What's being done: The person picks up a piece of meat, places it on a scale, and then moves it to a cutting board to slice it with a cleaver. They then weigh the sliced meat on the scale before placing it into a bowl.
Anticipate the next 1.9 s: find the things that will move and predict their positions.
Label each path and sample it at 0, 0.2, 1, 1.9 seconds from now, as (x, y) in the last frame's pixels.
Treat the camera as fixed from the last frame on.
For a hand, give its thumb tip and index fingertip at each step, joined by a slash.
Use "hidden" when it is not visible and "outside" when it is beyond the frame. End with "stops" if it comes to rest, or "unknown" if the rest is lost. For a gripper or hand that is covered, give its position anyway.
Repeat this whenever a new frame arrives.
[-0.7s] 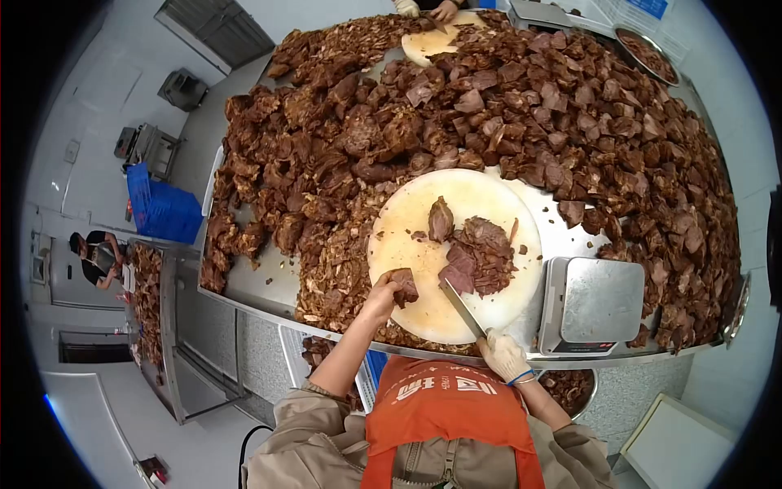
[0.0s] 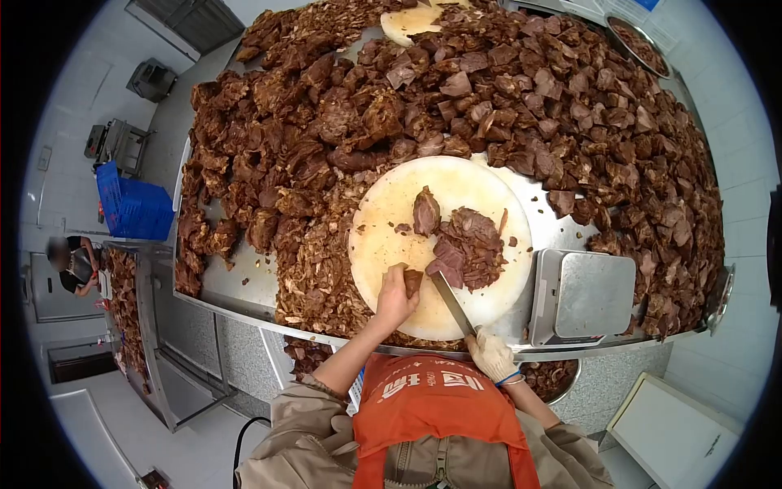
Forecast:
steel cleaver: (455, 304) (456, 304) (417, 302) (412, 312)
small brown chunk of meat: (411, 282) (405, 297) stops
left hand: (411, 293)/(405, 270) (405, 317)/(419, 300) (404, 320)/(405, 307) (404, 319)/(404, 304)
right hand: (469, 338)/(478, 339) (471, 340)/(480, 341) (449, 335)/(445, 321) (449, 347)/(447, 334)

